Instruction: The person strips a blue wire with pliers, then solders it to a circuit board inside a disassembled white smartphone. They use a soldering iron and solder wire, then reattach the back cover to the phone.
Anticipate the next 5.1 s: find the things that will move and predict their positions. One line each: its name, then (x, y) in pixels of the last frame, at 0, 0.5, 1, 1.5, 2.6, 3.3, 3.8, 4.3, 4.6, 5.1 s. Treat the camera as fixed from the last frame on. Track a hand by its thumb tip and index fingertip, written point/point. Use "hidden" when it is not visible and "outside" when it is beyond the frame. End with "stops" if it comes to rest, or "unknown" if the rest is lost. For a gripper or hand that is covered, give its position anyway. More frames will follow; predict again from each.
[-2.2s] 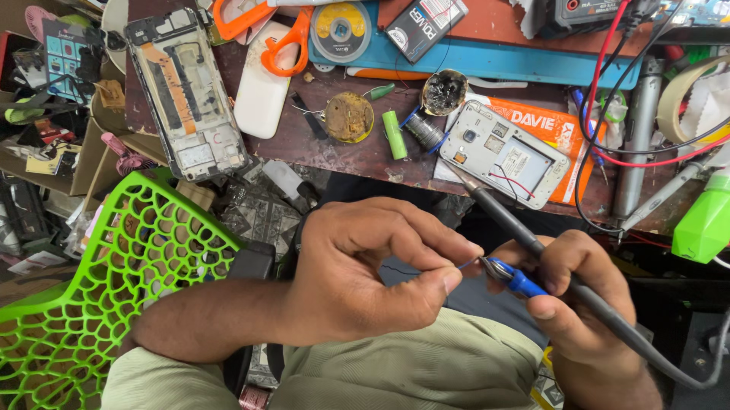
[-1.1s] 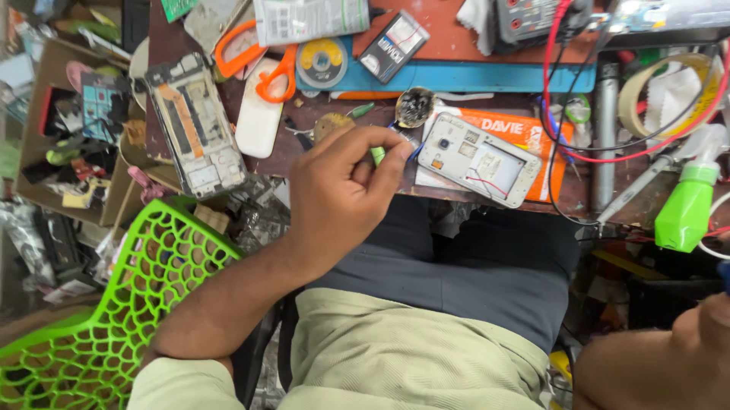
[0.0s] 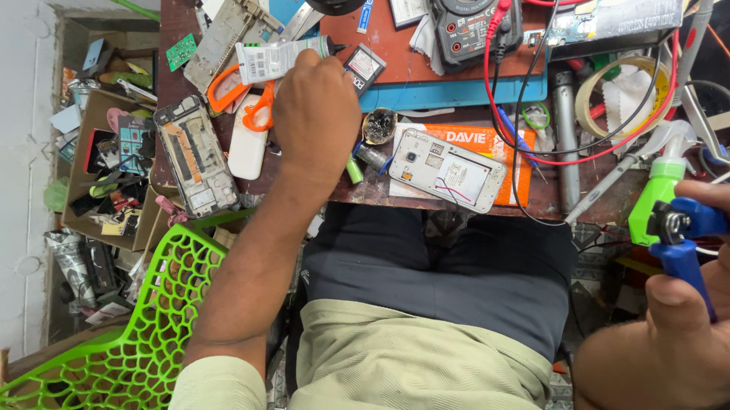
soldering iron: hidden (633, 213) (567, 221) (565, 239) (529, 270) (548, 258) (563, 253) (581, 258) (623, 245) (654, 228)
blue-handled cutting pliers: (682, 239) (595, 198) (581, 247) (569, 266) (508, 301) (528, 292) (540, 284) (550, 282) (585, 283) (587, 253)
thin red wire: hidden (464, 250) (487, 287) (488, 276) (441, 289) (462, 281) (475, 270) (476, 264) hidden hidden
left hand: (349, 75)/(338, 77) (439, 268)/(435, 265) (466, 306)/(460, 298) (480, 289)/(472, 267) (445, 303)/(427, 298) (460, 297)/(442, 292) (474, 290)/(457, 286) (472, 286)/(455, 283) (428, 263)/(409, 261) (409, 127)/(401, 125)
right hand: (658, 285)/(696, 224) (606, 247)/(633, 234) (516, 276)/(588, 259) (500, 276)/(574, 266) (501, 345)/(542, 298) (518, 340)/(566, 290) (526, 325)/(580, 281) (537, 307)/(590, 271) (581, 311)/(634, 277) (571, 275)/(653, 244)

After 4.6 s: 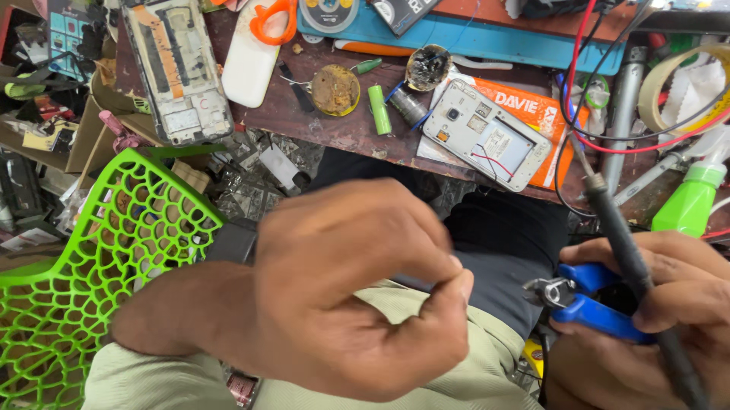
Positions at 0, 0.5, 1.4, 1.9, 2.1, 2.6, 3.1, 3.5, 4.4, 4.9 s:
soldering iron: (633, 268) (671, 258) (692, 263) (716, 258) (683, 255) (620, 270) (608, 270) (614, 271) (621, 283) (693, 151)
blue-handled cutting pliers: (584, 298) (607, 275) (651, 287) (686, 281) (695, 285) (616, 307) (592, 307) (586, 298) (554, 303) (639, 151)
left hand: (458, 272)/(441, 269) (442, 98)/(432, 93) outside (462, 1)/outside (489, 135)/(495, 113) (535, 286)/(545, 253) (531, 298)/(552, 260) (527, 297)/(544, 261) (449, 303)/(465, 281) (410, 222)/(423, 204)
right hand: (571, 323)/(640, 303) (567, 286)/(672, 276) (579, 285)/(705, 281) (593, 268)/(714, 276) (611, 283)/(684, 282) (579, 320)/(633, 295) (581, 335)/(625, 312) (574, 327)/(628, 315) (542, 314)/(629, 297) (582, 151)/(671, 170)

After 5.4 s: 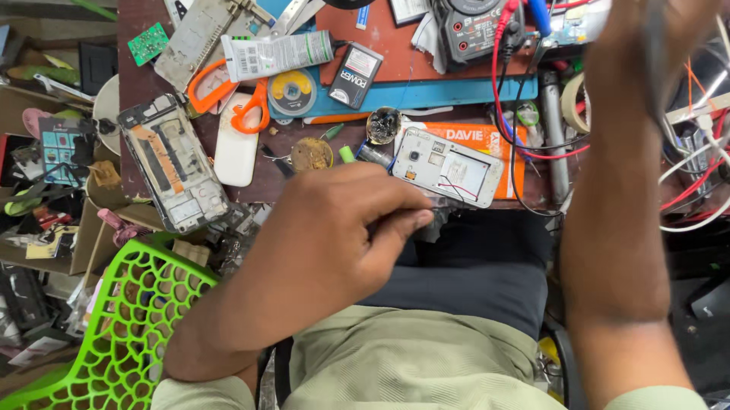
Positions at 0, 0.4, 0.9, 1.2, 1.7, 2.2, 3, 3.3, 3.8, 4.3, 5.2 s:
soldering iron: (652, 51) (622, 199) (573, 199) (623, 169) (573, 169) (663, 280) (634, 204) (549, 236) (536, 260) (504, 275) (491, 272)
thin red wire: hidden (475, 229) (466, 223) (468, 208) (470, 183) hidden hidden hidden (304, 142) stops
short red lead wire: (457, 188) (457, 188) (457, 188) (457, 188) (457, 188) (457, 188) (457, 188) (457, 188) (440, 200) stops
left hand: (423, 223)/(420, 211) (471, 237)/(470, 218) (456, 232)/(457, 216) (357, 78)/(369, 53) (466, 183)/(467, 166) (392, 142)/(388, 133) (427, 190)/(413, 173) (448, 219)/(448, 196) (432, 221)/(435, 214) (425, 229)/(433, 213) (424, 232)/(431, 213)
right hand: outside (513, 252)/(587, 241) (476, 222)/(542, 238) (528, 172)/(587, 195) (484, 183)/(543, 204) (674, 229)/(639, 180) (601, 226)/(613, 209) (530, 227)/(552, 210) (501, 244)/(521, 228) (469, 242)/(502, 250) (461, 243)/(490, 251)

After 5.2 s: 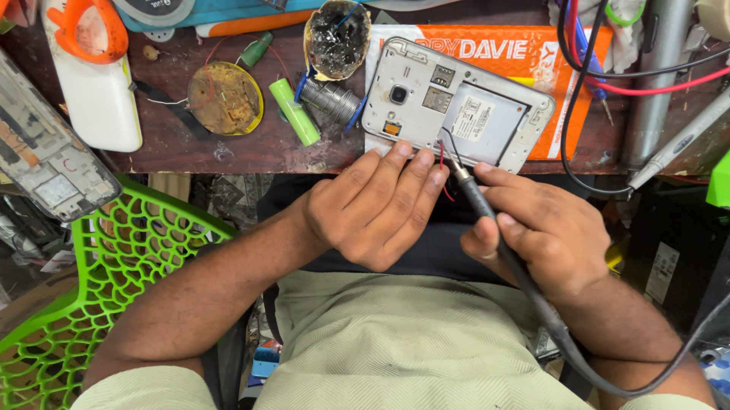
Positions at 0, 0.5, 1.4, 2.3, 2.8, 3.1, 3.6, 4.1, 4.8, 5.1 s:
soldering iron: (511, 256) (572, 271) (573, 249) (590, 279) (501, 314) (492, 298) (521, 259) (659, 271) (590, 254) (571, 261)
thin red wire: (214, 48) hidden hidden hidden (418, 283) (415, 298) (430, 244) hidden hidden hidden
short red lead wire: (441, 171) (420, 204) hidden hidden hidden hidden hidden hidden hidden hidden
left hand: (420, 189)/(433, 162) (397, 176)/(419, 167) (160, 111)/(135, 84) (203, 179)/(195, 190) (398, 306)/(389, 297) (406, 304)/(400, 284) (437, 289)/(428, 277) (257, 166)/(255, 174) (179, 59)/(171, 52) (208, 56)/(202, 49)
right hand: (472, 208)/(515, 226) (535, 232)/(586, 227) (545, 228)/(587, 212) (555, 279)/(584, 251) (414, 289)/(474, 313) (420, 286)/(477, 307) (462, 270)/(512, 260) (591, 251)/(647, 252) (517, 243)/(584, 251) (499, 253)/(563, 263)

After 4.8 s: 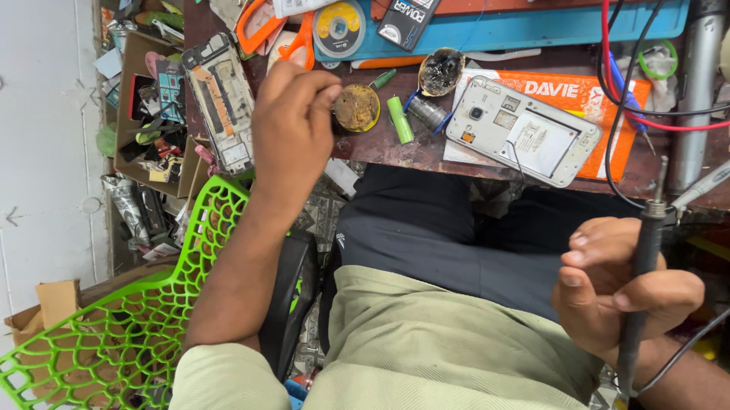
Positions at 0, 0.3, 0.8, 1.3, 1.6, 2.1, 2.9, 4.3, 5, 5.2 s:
soldering iron: (641, 279) (621, 282) (614, 278) (658, 278) (615, 270) (559, 252) (575, 252) (555, 248) stops
thin red wire: hidden hidden hidden (413, 223) hidden hidden (486, 215) stops
left hand: (332, 86)/(329, 81) (347, 88)/(346, 83) (343, 87)/(343, 82) (436, 167)/(430, 158) (481, 180)/(491, 169) (488, 177)/(495, 165) (484, 179)/(494, 166) (475, 186)/(492, 167) (480, 179)/(491, 165) (480, 178)/(491, 166)
right hand: (569, 263)/(635, 276) (551, 271)/(613, 283) (545, 268)/(605, 281) (633, 274)/(659, 255) (574, 214)/(581, 189) (519, 202)/(535, 189) (535, 216)/(558, 198) (514, 205)/(537, 195) (513, 202)/(536, 194) (519, 204)/(542, 196)

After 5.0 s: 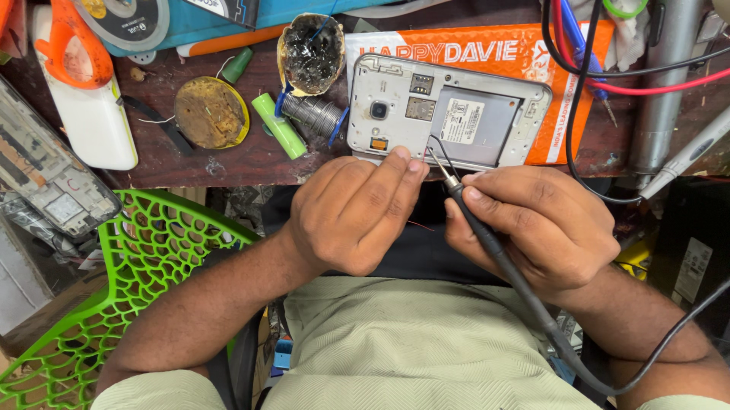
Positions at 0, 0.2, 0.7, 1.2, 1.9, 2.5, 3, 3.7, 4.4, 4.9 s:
soldering iron: (500, 257) (505, 255) (514, 261) (509, 250) (539, 279) (534, 261) (521, 242) (519, 234) (511, 233) (509, 231)
left hand: (405, 172)/(414, 158) (405, 171)/(414, 159) (408, 171)/(415, 162) (404, 169)/(409, 161) (401, 180)/(417, 133) (417, 144)/(403, 131) (416, 140)/(404, 135) (419, 142)/(402, 139) (419, 140)/(397, 143) (421, 144)/(398, 145)
right hand: (448, 198)/(473, 192) (455, 199)/(481, 193) (467, 210)/(496, 202) (491, 182)/(481, 186) (510, 208)/(505, 218) (489, 195)/(517, 187) (462, 169)/(483, 166) (466, 168)/(487, 168) (461, 166)/(483, 167) (461, 165)/(485, 168)

